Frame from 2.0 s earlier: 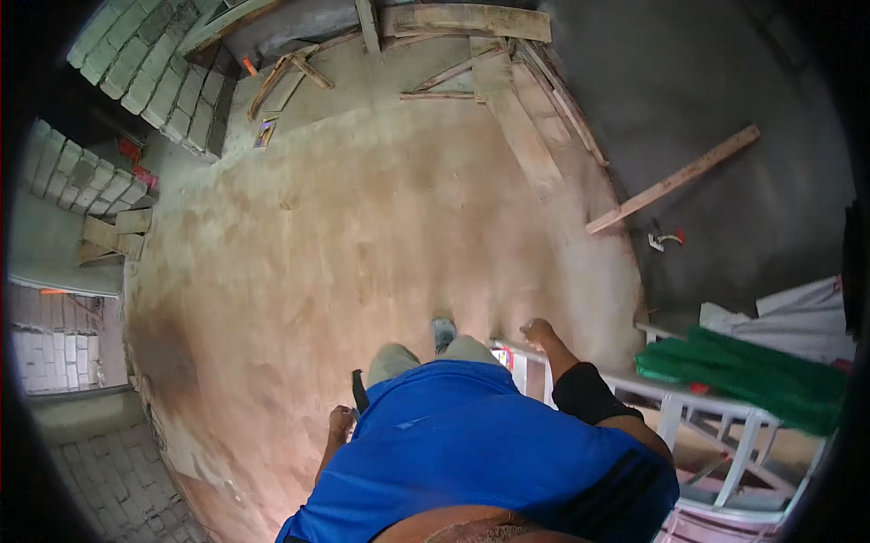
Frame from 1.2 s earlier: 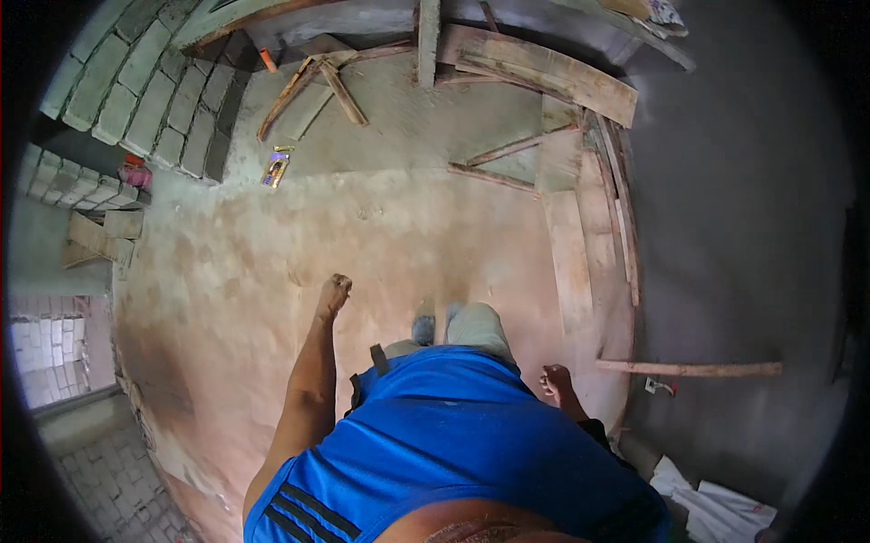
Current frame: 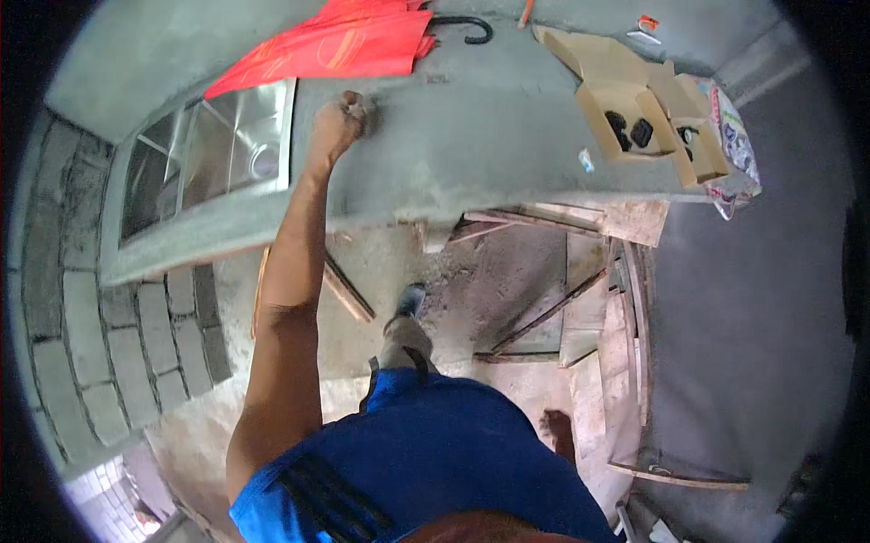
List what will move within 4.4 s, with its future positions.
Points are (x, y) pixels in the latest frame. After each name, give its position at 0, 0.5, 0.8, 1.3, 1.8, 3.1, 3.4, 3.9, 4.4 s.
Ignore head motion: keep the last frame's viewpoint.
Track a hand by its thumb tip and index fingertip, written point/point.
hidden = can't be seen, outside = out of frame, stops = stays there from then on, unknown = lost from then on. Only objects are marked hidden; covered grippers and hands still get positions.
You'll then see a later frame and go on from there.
small crumpled grey-beige bundle: (357, 109) (335, 130) (392, 185) (366, 160) (342, 137) hidden hidden hidden hidden
left hand: (358, 108)/(347, 101) (340, 130)/(350, 120) (387, 194)/(399, 188) (355, 163)/(343, 134) (385, 204)/(397, 169) (476, 507)/(484, 502) (489, 530)/(493, 522) outside outside
right hand: (547, 412)/(542, 414) (525, 323)/(524, 322) (422, 201)/(419, 197) (408, 132)/(411, 126) (431, 126)/(435, 118) outside outside outside outside

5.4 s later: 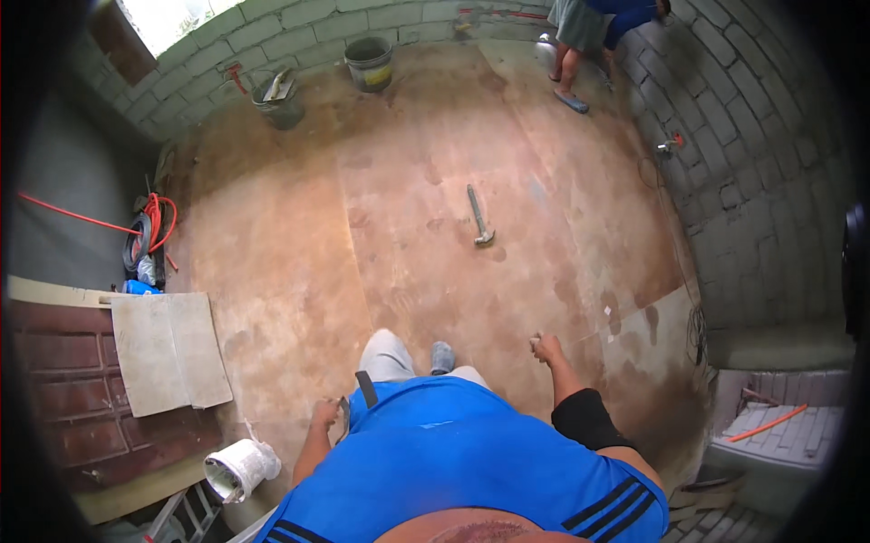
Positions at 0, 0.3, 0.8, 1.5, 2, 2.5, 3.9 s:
left hand: (340, 403)/(339, 404) (338, 313)/(338, 322) (339, 109)/(336, 114) (371, 69)/(369, 74) (427, 1)/(425, 6) (449, 11)/(445, 17) (459, 18)/(461, 22)
right hand: (532, 340)/(534, 339) (517, 260)/(518, 261) (492, 164)/(495, 171) (497, 51)/(496, 54) (491, 26)/(490, 29) (490, 22)/(489, 25) (466, 18)/(464, 28)

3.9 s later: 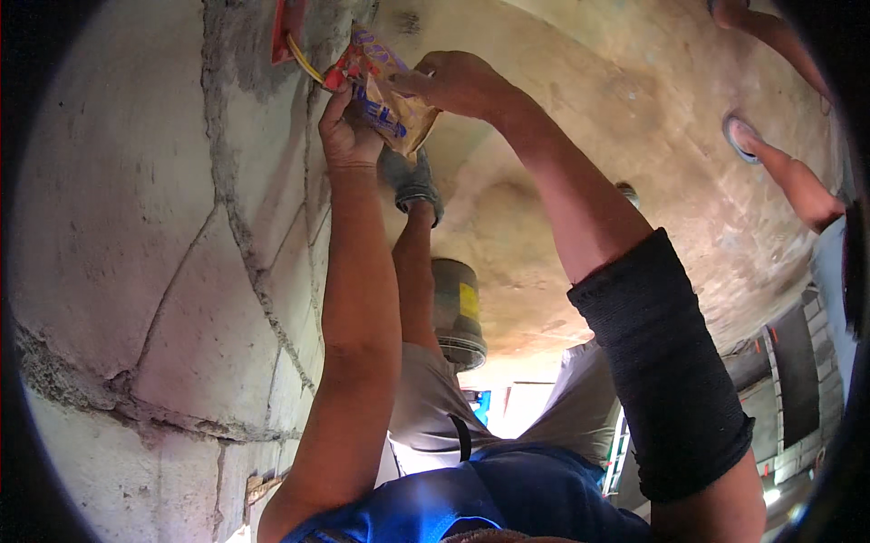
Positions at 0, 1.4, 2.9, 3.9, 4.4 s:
brown paper bag with blue and red print: (387, 98) (397, 97) (377, 125) (371, 132) (384, 128)
left hand: (346, 86)/(355, 64) (356, 62)/(358, 57) (343, 75)/(342, 68) (343, 80)/(348, 72) (355, 78)/(354, 69)
right hand: (391, 80)/(430, 92) (406, 30)/(397, 10) (340, 72)/(344, 55) (340, 74)/(347, 65) (349, 73)/(357, 64)

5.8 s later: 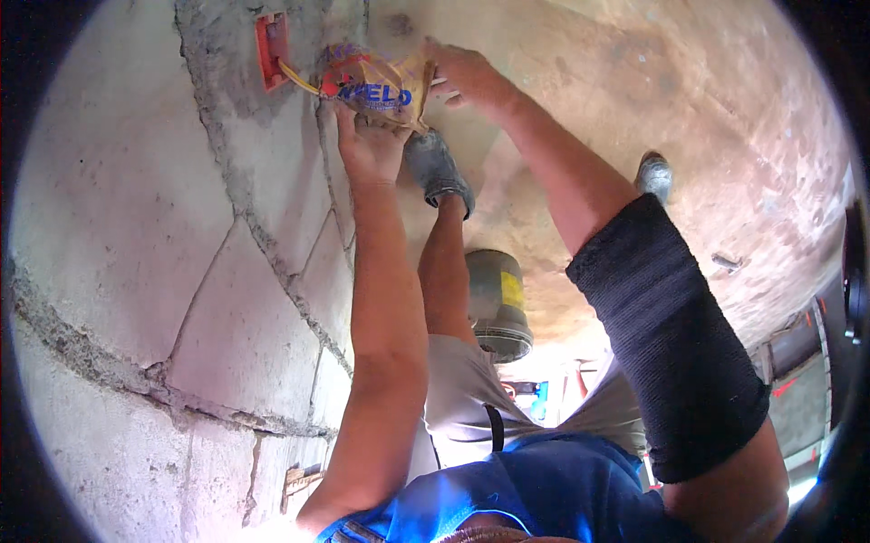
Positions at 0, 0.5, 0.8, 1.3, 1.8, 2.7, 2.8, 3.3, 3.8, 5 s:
brown paper bag with blue and red print: (377, 90) (351, 104) (348, 73) (354, 84) (378, 56) stops
left hand: (341, 106)/(367, 86) (328, 104)/(345, 99) (334, 79)/(346, 71) (319, 102)/(352, 85) (388, 199)/(408, 190) (463, 305)/(448, 296) (510, 306)/(492, 286) (822, 148)/(804, 109) unknown
right hand: (424, 64)/(422, 54) (340, 109)/(361, 98) (330, 74)/(351, 61) (346, 73)/(363, 62) (438, 57)/(450, 47) (685, 345)/(684, 335) (717, 341)/(713, 335) (694, 377)/(684, 372) (688, 385)/(676, 381) (773, 349)/(776, 338)

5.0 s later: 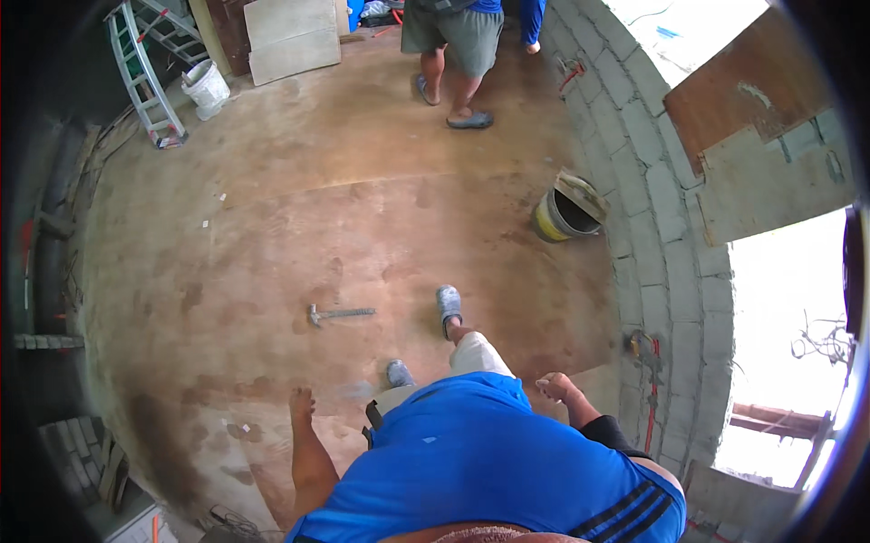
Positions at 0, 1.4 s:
left hand: (309, 388)/(306, 386) (307, 281)/(299, 276)
right hand: (537, 385)/(539, 387) (462, 193)/(463, 198)

